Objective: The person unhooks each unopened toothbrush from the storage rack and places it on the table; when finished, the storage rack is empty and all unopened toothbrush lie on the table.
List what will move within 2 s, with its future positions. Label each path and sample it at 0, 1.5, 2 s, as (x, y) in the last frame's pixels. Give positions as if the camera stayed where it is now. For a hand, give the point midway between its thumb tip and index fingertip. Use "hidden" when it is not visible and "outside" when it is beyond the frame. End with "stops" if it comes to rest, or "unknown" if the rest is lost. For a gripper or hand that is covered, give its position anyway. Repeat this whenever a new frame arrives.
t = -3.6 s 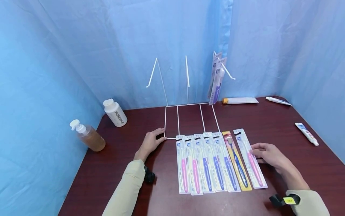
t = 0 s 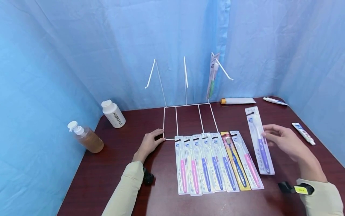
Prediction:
packaged purple toothbrush: (260, 141) (260, 162) hidden
right hand: (263, 131) (233, 105) (221, 80)

